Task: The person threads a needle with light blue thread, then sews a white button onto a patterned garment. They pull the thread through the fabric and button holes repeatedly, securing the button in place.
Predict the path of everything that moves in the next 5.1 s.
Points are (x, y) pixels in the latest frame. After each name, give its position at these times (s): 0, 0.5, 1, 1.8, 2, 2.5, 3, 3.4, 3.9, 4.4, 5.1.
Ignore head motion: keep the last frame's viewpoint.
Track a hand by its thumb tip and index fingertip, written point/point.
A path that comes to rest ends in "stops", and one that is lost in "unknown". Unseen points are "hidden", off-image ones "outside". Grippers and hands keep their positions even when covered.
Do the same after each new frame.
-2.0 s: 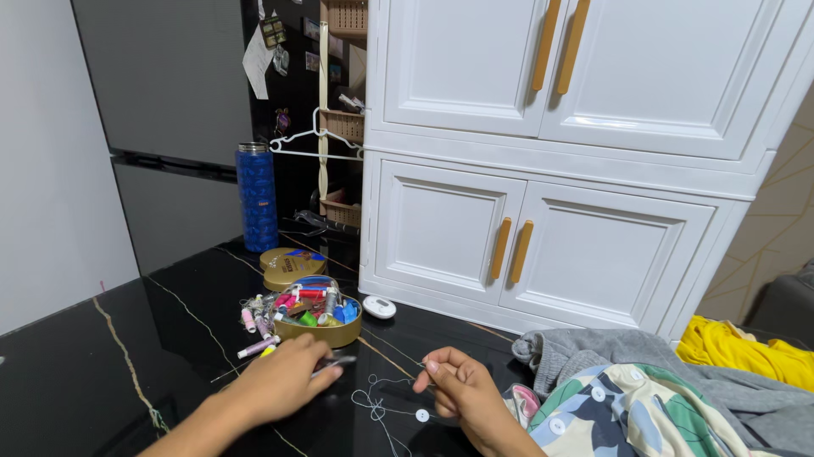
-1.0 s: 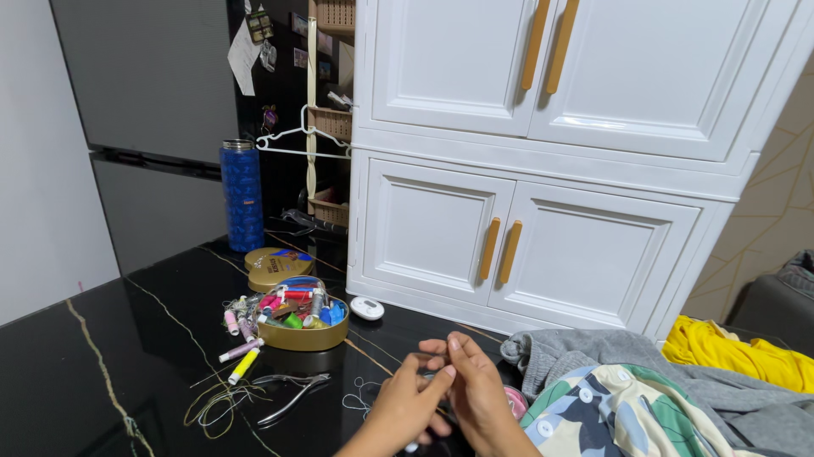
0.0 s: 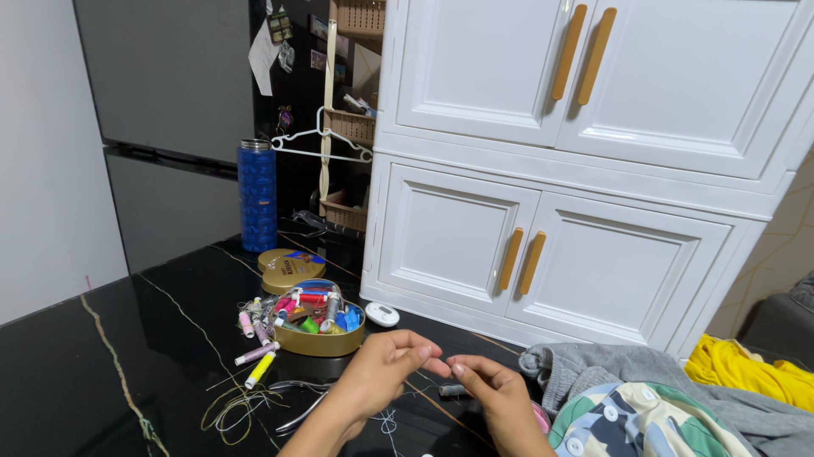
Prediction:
light blue thread strand: (388, 421) (389, 420) (392, 434) (389, 426) (390, 430) (391, 438) (390, 433) (397, 448) stops
left hand: (428, 347)/(437, 355) (424, 337)/(437, 348) (434, 342)/(428, 347) (429, 359)/(436, 358) (432, 361)/(439, 360) (442, 374)/(437, 368) (434, 359)/(428, 359) (444, 361)/(440, 365) stops
right hand: (461, 371)/(452, 365) (453, 375)/(439, 371) (441, 382)/(432, 381) (451, 369)/(437, 364) (452, 373)/(434, 375) (452, 371)/(440, 376) (451, 376)/(443, 364) (456, 369)/(447, 366) (455, 369)/(444, 367) (456, 368)/(442, 370) (456, 369)/(447, 364)

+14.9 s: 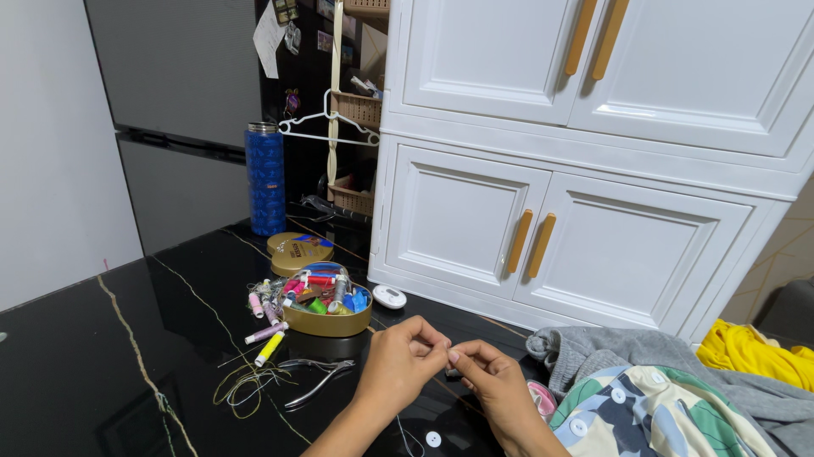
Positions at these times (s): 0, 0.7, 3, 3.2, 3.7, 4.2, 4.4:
light blue thread strand: (403, 433) (403, 432) (391, 397) (374, 399) (384, 400) stops
left hand: (449, 346)/(440, 348) (447, 345)/(441, 347) (515, 423)/(511, 418) (515, 420)/(511, 413) (515, 418)/(512, 411) (496, 406)/(493, 399) (478, 384)/(474, 376)

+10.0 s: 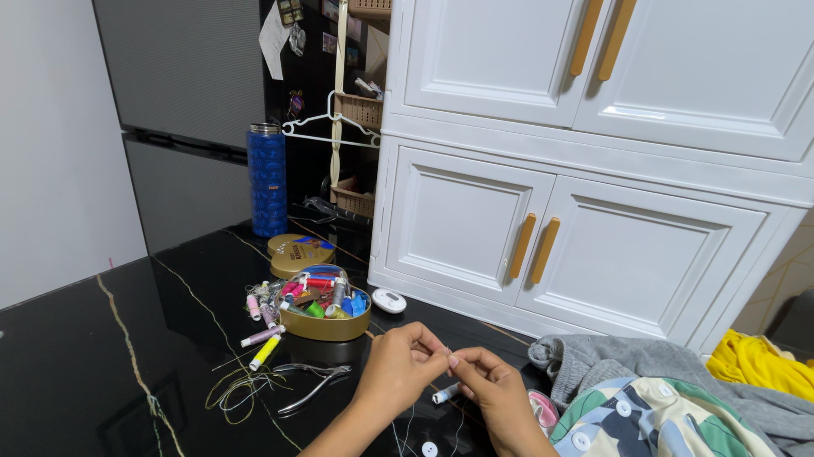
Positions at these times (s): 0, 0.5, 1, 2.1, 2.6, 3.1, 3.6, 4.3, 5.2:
light blue thread strand: (411, 423) (410, 423) (412, 422) (397, 436) stops
right hand: (455, 361)/(449, 362) (454, 361)/(448, 363) (462, 356)/(452, 358) (469, 353)/(457, 356) (459, 356)/(449, 357) (457, 358)/(448, 360) (455, 358)/(448, 360) stops

